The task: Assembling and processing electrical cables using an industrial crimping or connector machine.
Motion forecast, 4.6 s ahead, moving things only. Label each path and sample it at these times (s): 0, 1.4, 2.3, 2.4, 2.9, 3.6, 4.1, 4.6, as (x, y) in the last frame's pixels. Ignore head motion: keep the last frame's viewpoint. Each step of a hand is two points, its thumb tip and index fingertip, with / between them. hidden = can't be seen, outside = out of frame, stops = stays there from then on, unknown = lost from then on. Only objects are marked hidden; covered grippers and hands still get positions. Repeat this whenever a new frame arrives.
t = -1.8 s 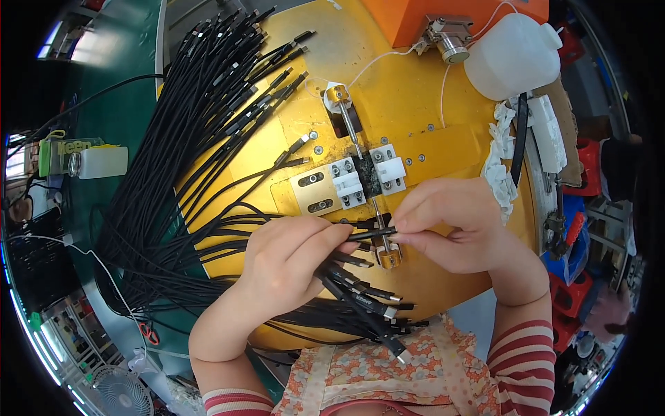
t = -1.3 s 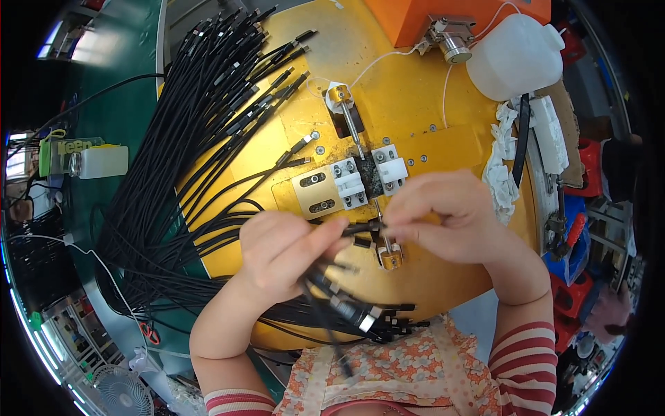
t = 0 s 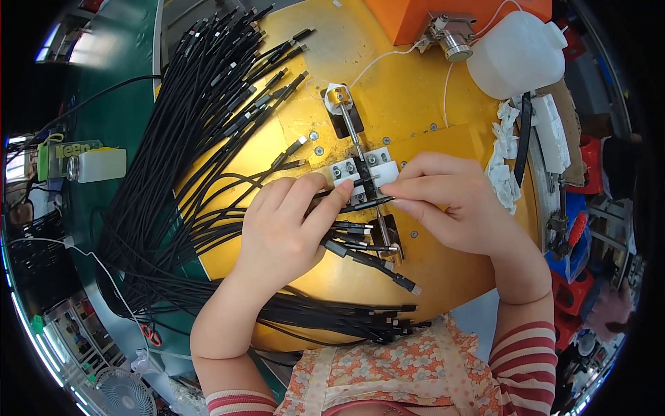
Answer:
bunch of black USB cables: (327, 237) (327, 233) (311, 291) (311, 275) (325, 238) (330, 237) (318, 296) (336, 243)
left hand: (321, 213)/(343, 186) (314, 216)/(343, 186) (303, 264)/(333, 219) (307, 252)/(342, 209) (306, 223)/(340, 188) (310, 227)/(341, 187) (326, 265)/(344, 236) (326, 218)/(341, 187)
right hand: (400, 206)/(391, 195) (381, 219)/(374, 208) (395, 213)/(395, 205) (392, 203)/(392, 197) (394, 190)/(385, 179) (398, 218)/(391, 206) (400, 242)/(397, 234) (388, 198)/(383, 194)

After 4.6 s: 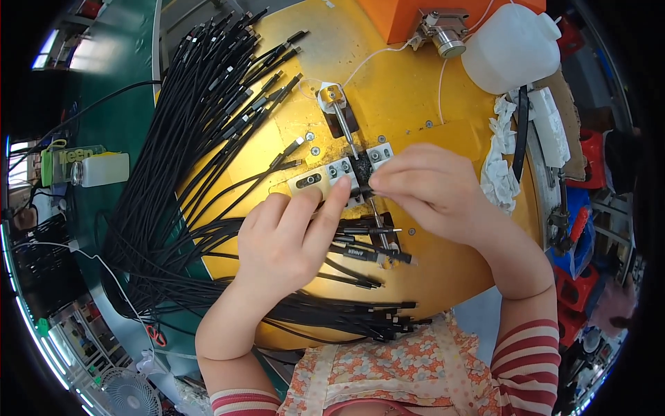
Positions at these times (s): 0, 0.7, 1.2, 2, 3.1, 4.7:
bunch of black USB cables: (332, 241) (336, 225) (335, 228) (331, 264) (335, 224) (331, 224)
left hand: (324, 216)/(337, 186) (324, 211)/(342, 181) (326, 213)/(343, 183) (334, 250)/(345, 226) (325, 211)/(340, 186) (324, 212)/(341, 182)
right hand: (383, 196)/(378, 191) (395, 193)/(385, 178) (395, 223)/(397, 217) (388, 245)/(385, 242) (406, 239)/(413, 230) (389, 188)/(378, 174)

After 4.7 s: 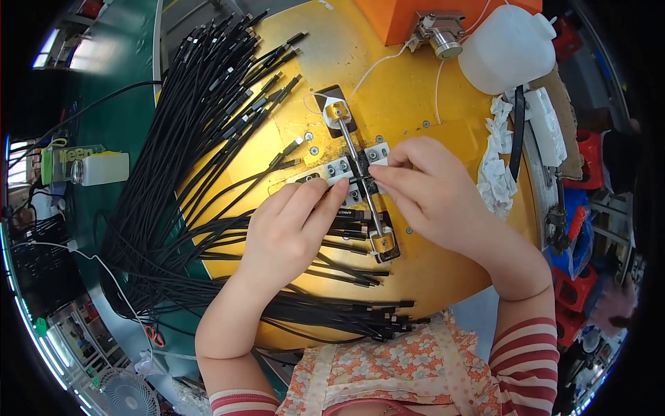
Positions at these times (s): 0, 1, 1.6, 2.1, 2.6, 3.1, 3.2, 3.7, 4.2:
bunch of black USB cables: (330, 224) (324, 231) (224, 240) (224, 240) (224, 240) (224, 240) (224, 240) (231, 242) (195, 185)
left hand: (323, 211)/(340, 181) (322, 214)/(335, 187) (345, 264)/(344, 248) (334, 229)/(338, 206) (318, 211)/(338, 182) (319, 206)/(340, 180) (317, 206)/(339, 181) (304, 218)/(297, 211) (226, 210)/(212, 181)
right hand: (388, 188)/(378, 173) (394, 216)/(386, 201) (393, 250)/(390, 236) (384, 219)/(378, 204) (381, 187)/(386, 177) (390, 189)/(384, 177) (389, 193)/(380, 179) (394, 197)/(383, 183) (397, 197)/(389, 186)

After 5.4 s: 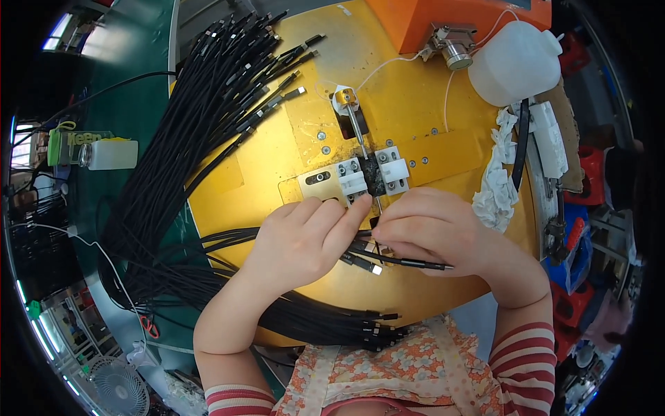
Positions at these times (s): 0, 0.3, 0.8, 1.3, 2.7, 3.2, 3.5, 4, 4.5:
black cable with long plug: (359, 251) (341, 264) (372, 263) (347, 238) (356, 183) (353, 182) (350, 184) (346, 289) (346, 289)
black cable with silver-tipped plug: (359, 261) (308, 277) (358, 271) (328, 248) (354, 234) (362, 214) (369, 206) (373, 247) (370, 186)
thin black cable: (384, 258) (399, 289) (367, 275) stops
left hand: (341, 231)/(360, 201) (319, 229)/(316, 197) (349, 243)/(354, 220) (329, 223)/(324, 205) (327, 212)/(352, 182) (329, 211)/(352, 181) (327, 208)/(344, 184) (347, 272)/(356, 236) (333, 212)/(353, 186)
right hand: (393, 251)/(381, 236) (481, 282)/(484, 277) (391, 268)/(373, 256) (432, 265)/(434, 247) (393, 197)/(391, 184) (405, 227)/(395, 213) (411, 213)/(401, 202) (401, 247)/(395, 239) (386, 193)/(385, 184)

